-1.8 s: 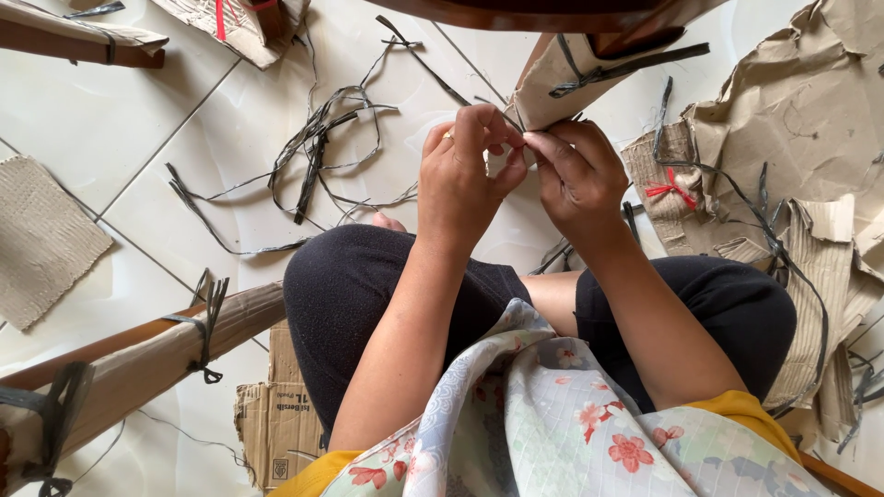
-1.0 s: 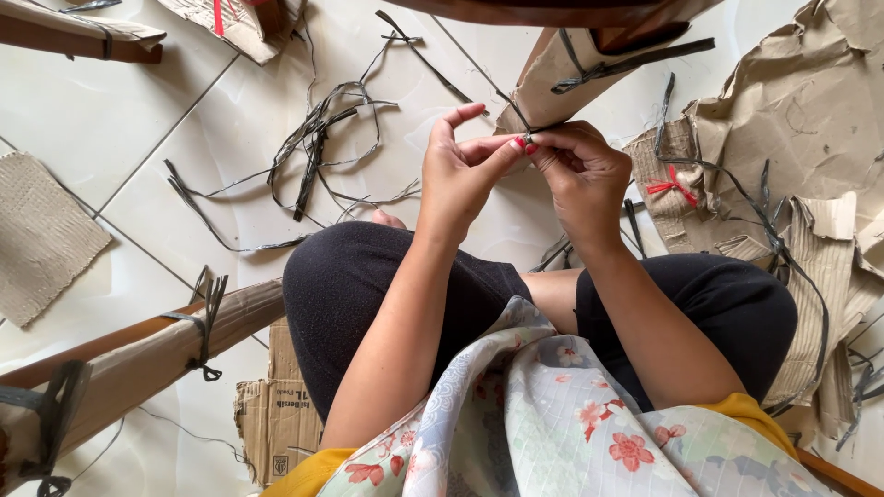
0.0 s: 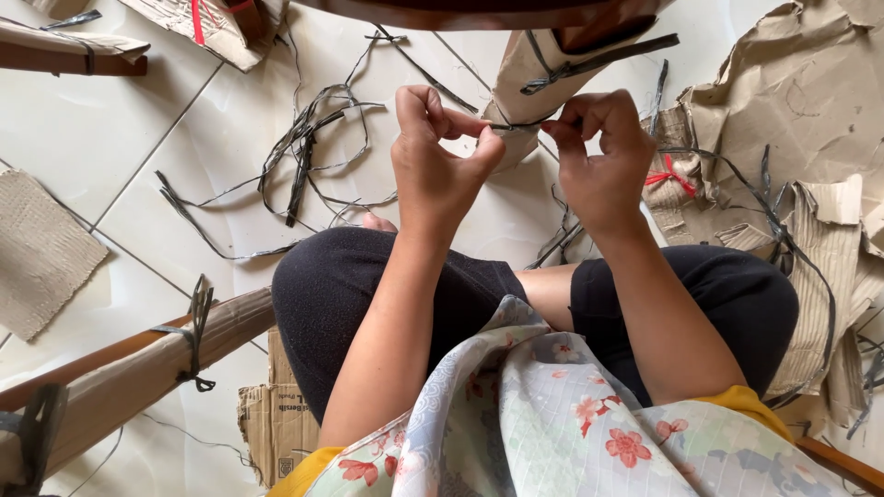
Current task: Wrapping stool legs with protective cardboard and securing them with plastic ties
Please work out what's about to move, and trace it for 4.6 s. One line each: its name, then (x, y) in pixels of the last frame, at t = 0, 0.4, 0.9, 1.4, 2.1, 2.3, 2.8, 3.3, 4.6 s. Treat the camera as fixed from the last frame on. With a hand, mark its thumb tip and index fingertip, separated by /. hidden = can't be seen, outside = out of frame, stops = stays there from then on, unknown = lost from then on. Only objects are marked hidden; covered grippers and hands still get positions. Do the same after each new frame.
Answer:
short black plastic tie: (514, 126) (532, 140) stops
thin black plastic tie: (555, 242) (555, 242) (555, 242) (555, 242) (555, 242) (555, 242) (555, 242) (555, 242) (502, 183)
left hand: (484, 135)/(442, 118) (500, 172)/(470, 111) (537, 161)/(512, 130) (534, 164)/(511, 131) (531, 173)/(507, 143) (501, 179)/(477, 138) (476, 244)/(463, 218) (481, 243)/(465, 224) (451, 261)/(435, 251)
right hand: (555, 126)/(586, 132) (487, 169)/(522, 118) (523, 159)/(525, 152) (518, 163)/(524, 158) (519, 175)/(519, 163) (496, 183)/(539, 130) (558, 230)/(557, 229) (519, 229)/(521, 230) (473, 247)/(487, 246)

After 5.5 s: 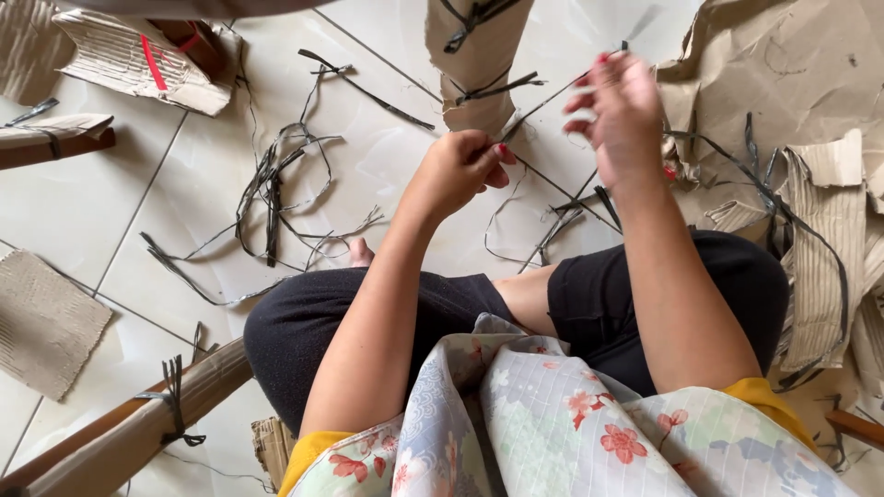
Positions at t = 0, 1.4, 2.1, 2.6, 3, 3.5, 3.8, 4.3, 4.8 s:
thin black plastic tie: (550, 99) hidden (494, 121) (480, 138) (483, 143) (485, 130) (487, 126) (485, 137) (483, 143)
left hand: (500, 150)/(504, 167) (455, 93)/(472, 85) (454, 161)/(454, 161) (470, 159)/(482, 159) (491, 142)/(497, 132) (490, 145)/(499, 140) (487, 149)/(499, 144) (477, 134)/(487, 117) (463, 139)/(450, 120)
right hand: (601, 59)/(598, 59) (534, 42)/(550, 66) (524, 113)/(514, 100) (484, 157)/(485, 163) (499, 175)/(497, 169) (486, 166)/(488, 160) (496, 147)/(497, 133) (508, 146)/(493, 138) (508, 158)/(498, 157)

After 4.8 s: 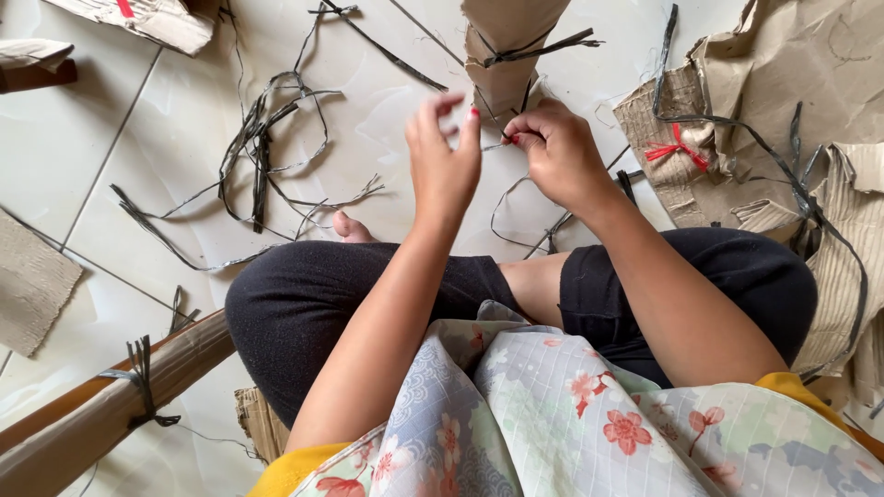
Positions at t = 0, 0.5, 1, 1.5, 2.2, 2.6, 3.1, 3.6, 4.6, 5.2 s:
thin black plastic tie: (500, 121) (506, 120) (485, 125) (489, 120) (491, 116) (495, 119) (497, 132) (493, 130) (489, 146) (480, 137)
left hand: (474, 117)/(459, 97) (460, 139)/(482, 150) (464, 107)/(478, 132) (455, 101)/(473, 110) (473, 99)/(476, 116) (489, 120)/(491, 123) (494, 128)/(490, 119) (491, 127)/(487, 123) (482, 129)/(481, 139) (482, 134)/(477, 148)
right hand: (522, 138)/(511, 137) (555, 118)/(540, 116) (501, 167)/(500, 172) (536, 150)/(519, 134) (538, 139)/(520, 132) (538, 143)/(520, 134) (522, 153)/(524, 154) (484, 163)/(484, 157) (496, 149)/(496, 142) (499, 131)/(494, 130)

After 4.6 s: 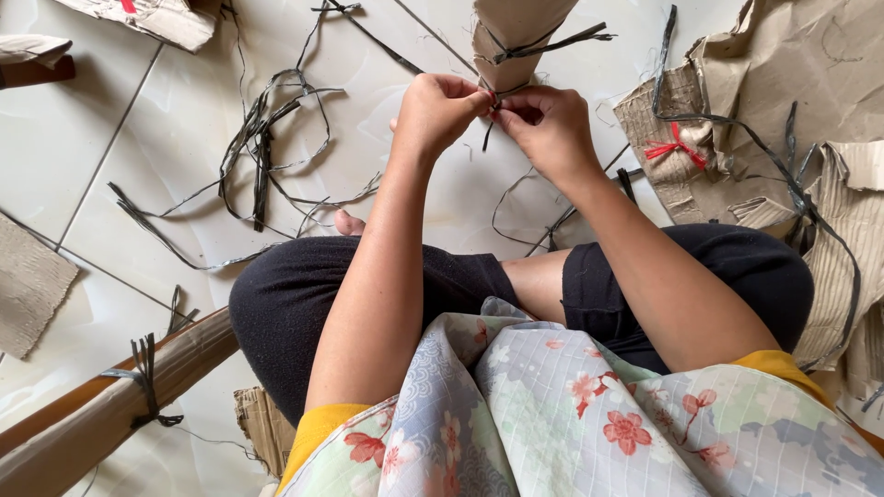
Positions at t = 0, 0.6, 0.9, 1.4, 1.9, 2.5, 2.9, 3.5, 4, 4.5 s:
thin black plastic tie: (495, 105) (483, 94) (484, 93) (491, 104) (484, 104) (496, 97) (507, 106) outside stops
left hand: (486, 95)/(485, 108) (487, 101)/(481, 117) (489, 105)/(484, 118) (479, 112)/(486, 97) (476, 106)/(482, 102) (468, 90)/(460, 99) (470, 88)/(464, 91) (484, 173)/(479, 150) (512, 244)/(540, 209) (512, 385)/(536, 404)
right hand: (500, 118)/(500, 110) (504, 97)/(499, 96) (505, 100)/(521, 85) (507, 104)/(521, 89) (507, 102)/(520, 88) (525, 79)/(540, 77) (535, 99)/(532, 68) (516, 157)/(512, 119) (576, 284)/(571, 277) outside

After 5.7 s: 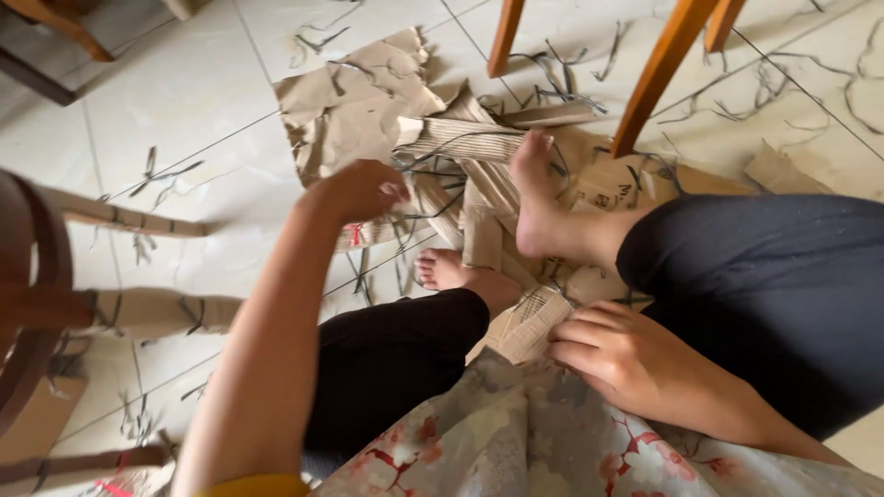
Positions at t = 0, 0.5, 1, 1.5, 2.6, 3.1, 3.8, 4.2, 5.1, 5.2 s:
long corrugated cardboard strip: (463, 141) (463, 141) (463, 141) (488, 167) (626, 133) (570, 174) (566, 90) (600, 79) (576, 83) (576, 87)
long black plastic tie: (463, 135) (463, 135) (463, 135) (483, 174) hidden (690, 202) hidden hidden hidden hidden
left hand: (389, 199)/(404, 201) (456, 259)/(470, 255) (510, 244)/(517, 246) (537, 214)/(543, 214) (528, 190)/(473, 177) (526, 159)/(514, 156) (593, 132)/(584, 88) (629, 151)/(613, 107) (605, 161)/(603, 151) (607, 162)/(601, 157)
right hand: (582, 373)/(550, 354) (588, 268)/(587, 277) (536, 224)/(530, 203) (551, 199)/(544, 193) (724, 139)/(718, 156) (682, 212)/(687, 209) (608, 139)/(629, 121) (638, 95)/(654, 85) (609, 127)/(626, 110) (608, 128)/(624, 115)

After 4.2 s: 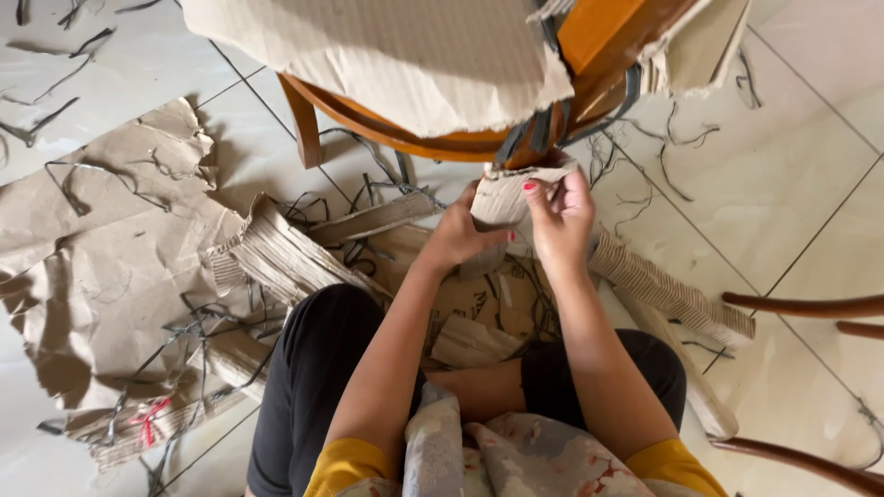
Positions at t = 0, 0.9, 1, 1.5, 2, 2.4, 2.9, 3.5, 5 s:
long corrugated cardboard strip: (514, 200) (509, 234) (513, 244) (551, 242) (575, 236) (568, 230) (560, 241) (557, 239) (508, 253)
long black plastic tie: hidden hidden hidden (687, 271) (663, 257) (576, 273) (506, 274) (646, 237) (417, 211)
left hand: (514, 233)/(487, 175) (500, 258)/(495, 245) (502, 260)/(495, 254) (518, 237)/(462, 194) (512, 234)/(517, 236) (504, 227)/(513, 219) (522, 243)/(522, 244) (507, 235)/(514, 232) (472, 217)/(478, 215)
right hand: (526, 181)/(540, 169) (504, 225)/(518, 202) (506, 230)/(519, 211) (613, 247)/(604, 228) (590, 322)/(558, 267) (502, 309)/(481, 281) (547, 209)/(543, 209) (630, 249)/(643, 226) (490, 239)/(510, 204)

